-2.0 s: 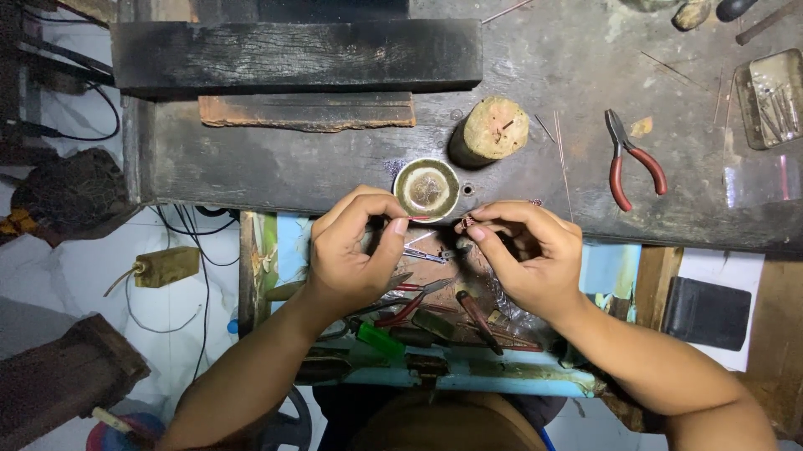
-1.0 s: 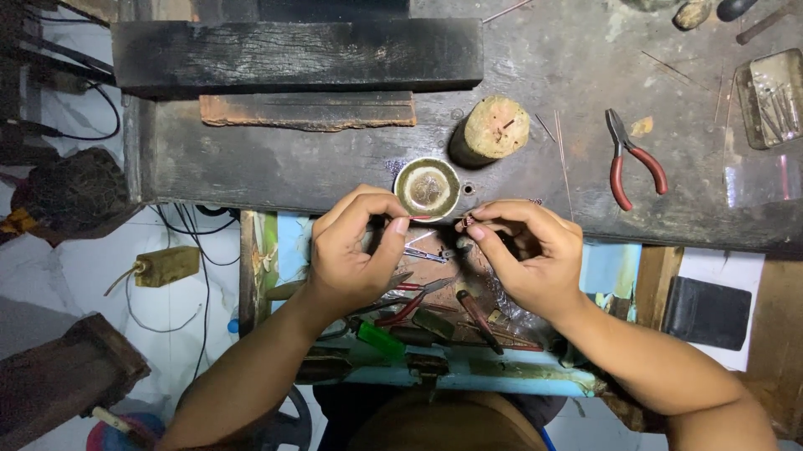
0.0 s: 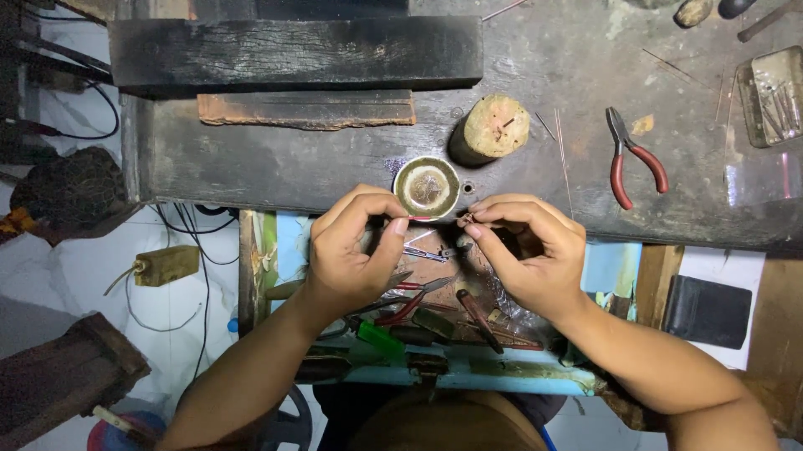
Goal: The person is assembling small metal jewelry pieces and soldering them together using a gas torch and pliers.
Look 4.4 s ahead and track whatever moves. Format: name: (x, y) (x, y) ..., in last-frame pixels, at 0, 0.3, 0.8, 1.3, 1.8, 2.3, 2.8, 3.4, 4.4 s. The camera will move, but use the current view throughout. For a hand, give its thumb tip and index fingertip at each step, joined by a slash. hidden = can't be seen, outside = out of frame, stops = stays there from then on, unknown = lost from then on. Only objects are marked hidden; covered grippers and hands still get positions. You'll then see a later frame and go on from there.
thin red-handled pick: (427, 218) (426, 218) (426, 218) (420, 218) (411, 192) stops
small copper jewelry piece: (467, 219) (466, 219) (466, 218) (468, 218) (468, 228) (459, 244) stops
left hand: (402, 213)/(407, 219) (403, 215)/(408, 220) (403, 215)/(408, 217) (398, 210)/(403, 216) (392, 203)/(397, 199) (451, 246)/(454, 241) (451, 245)/(458, 244) (452, 247)/(458, 249) (453, 253)/(456, 244)
right hand: (466, 222)/(479, 219) (469, 222)/(480, 222) (468, 222)/(479, 222) (470, 219)/(480, 221) (471, 228)/(477, 227) (465, 242)/(469, 241) (469, 247)/(471, 251) (469, 250)/(469, 255) (471, 242)/(473, 243)

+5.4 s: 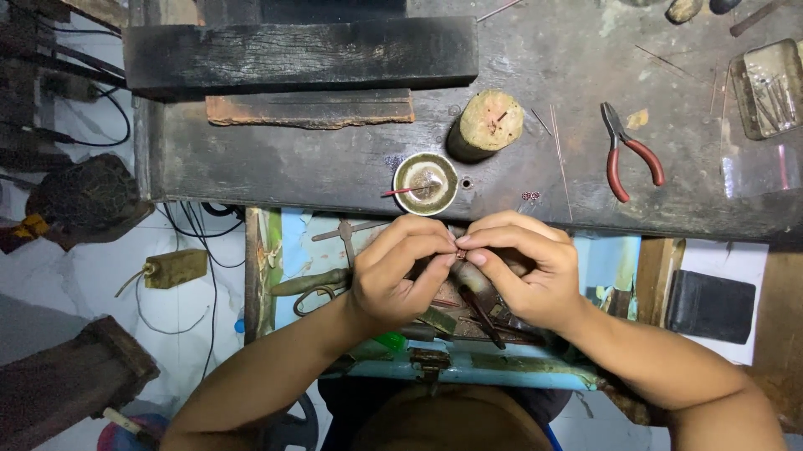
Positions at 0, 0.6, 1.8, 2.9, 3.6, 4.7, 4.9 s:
small copper jewelry piece: (460, 253) (467, 238) (476, 235) (475, 234) (479, 230) (484, 209) (484, 210)
left hand: (451, 242)/(453, 248) (417, 216)/(420, 209) (389, 194)/(396, 192) (389, 196)/(395, 201) (387, 199)/(391, 204) (392, 200)/(395, 204) (395, 200)/(396, 207)
right hand: (469, 247)/(461, 243) (468, 243)/(468, 232) (474, 243)/(477, 230) (483, 238)/(481, 222) (486, 235)/(483, 218) (487, 208)/(493, 206) (488, 208)/(491, 206)

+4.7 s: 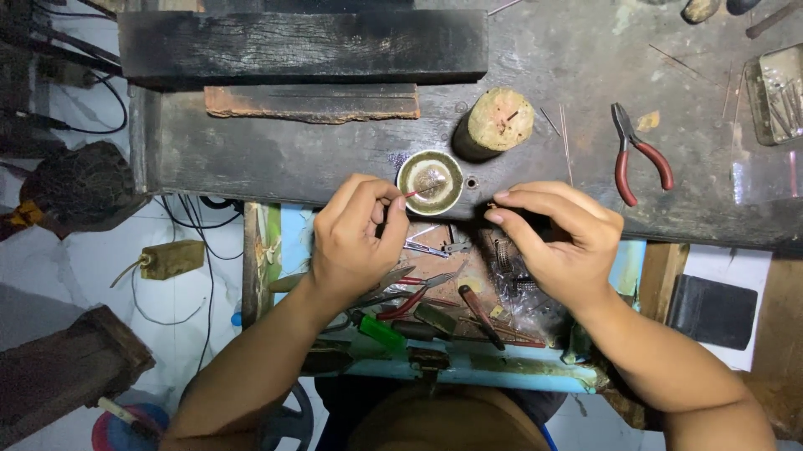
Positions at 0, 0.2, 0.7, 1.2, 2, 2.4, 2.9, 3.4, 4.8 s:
thin red-handled pick: (418, 193) (419, 193) (421, 200) (440, 217) (440, 216) (440, 216) (439, 216) (439, 217) (440, 224)
small copper jewelry piece: (491, 207) (490, 207) (488, 213) (484, 218) stops
left hand: (396, 194)/(400, 199) (399, 194)/(401, 201) (400, 198)/(404, 203) (415, 214)/(419, 216) (415, 213)/(420, 215) (416, 212)/(421, 214) (416, 211)/(421, 214) (415, 213)/(420, 216) (414, 219)/(416, 222)
right hand: (494, 205)/(500, 204) (494, 205)/(498, 203) (492, 209)/(496, 208) (484, 218)/(490, 214) (482, 219)/(488, 217) (482, 219)/(488, 217) (480, 220)/(489, 219) (486, 216)/(489, 219) (483, 224)/(494, 224)

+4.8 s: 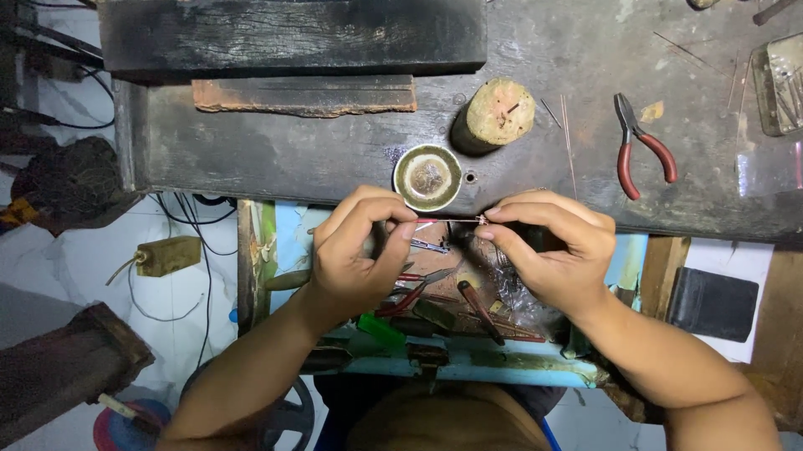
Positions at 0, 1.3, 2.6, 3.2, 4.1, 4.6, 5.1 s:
thin red-handled pick: (438, 220) (436, 224) (441, 272) (455, 271) (431, 227) stops
left hand: (411, 216)/(414, 219) (411, 220)/(413, 222) (424, 265)/(429, 257) (435, 257)/(439, 255) (405, 223)/(411, 219) stops

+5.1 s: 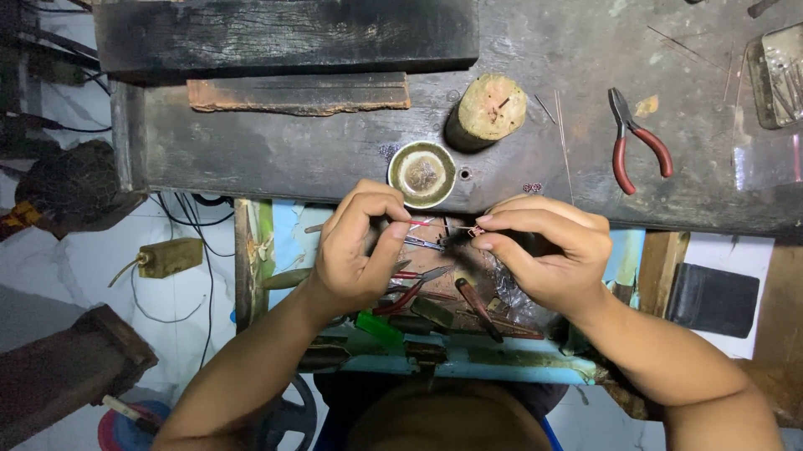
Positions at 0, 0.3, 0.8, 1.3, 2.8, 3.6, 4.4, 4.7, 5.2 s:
thin red-handled pick: (429, 225) (429, 224) (410, 206) (403, 185) (380, 186) stops
small copper jewelry piece: (476, 231) (475, 229) (477, 226) (477, 232) (326, 24) (335, 23) (345, 25) (335, 25) (339, 17)
left hand: (404, 220)/(409, 217) (404, 220)/(409, 217) (389, 204)/(392, 204) (377, 190)/(381, 193) (321, 30)/(311, 9) (325, 30)/(319, 14) (333, 29)/(326, 11) (319, 27)/outside (374, 374)/(374, 343)
right hand: (480, 233)/(488, 228) (480, 231)/(488, 227) (480, 228)/(489, 234) (481, 231)/(497, 229) (434, 283)/(433, 247) (429, 292)/(420, 258) (420, 317)/(412, 289) (426, 302)/(409, 299) (421, 298)/(421, 291)

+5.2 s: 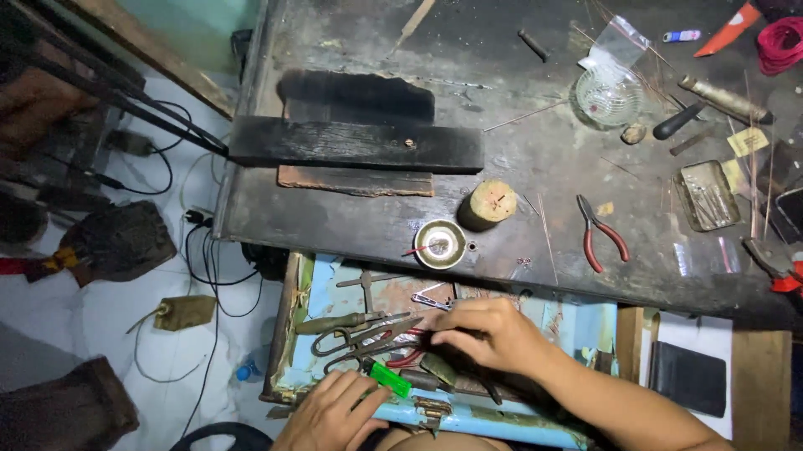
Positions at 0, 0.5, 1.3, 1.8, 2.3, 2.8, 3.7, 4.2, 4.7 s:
green lighter: (389, 380) (389, 380) (389, 380) (389, 380) (389, 380) (382, 291) (405, 214) (407, 215) (349, 298)
gas torch: hidden hidden hidden (152, 320) (381, 257) (455, 260) (424, 271) (416, 272) (382, 257)
light blue tool drawer: (442, 347) (420, 318) (442, 286) stops
left hand: (386, 420)/(388, 391) (372, 360)/(367, 353) (162, 153)/(175, 131) (237, 351)/(240, 336) (397, 303)/(387, 305) (372, 309)/(388, 287) (388, 172)/(416, 222) (396, 187)/(422, 215) (364, 322)/(361, 285)
right hand: (440, 341)/(440, 335) (433, 368)/(430, 363) (454, 311)/(448, 298) (290, 383)/(280, 370) (416, 329)/(393, 329) (446, 348)/(481, 283) (408, 371)/(429, 308) (402, 368)/(423, 301) (375, 348)/(395, 275)

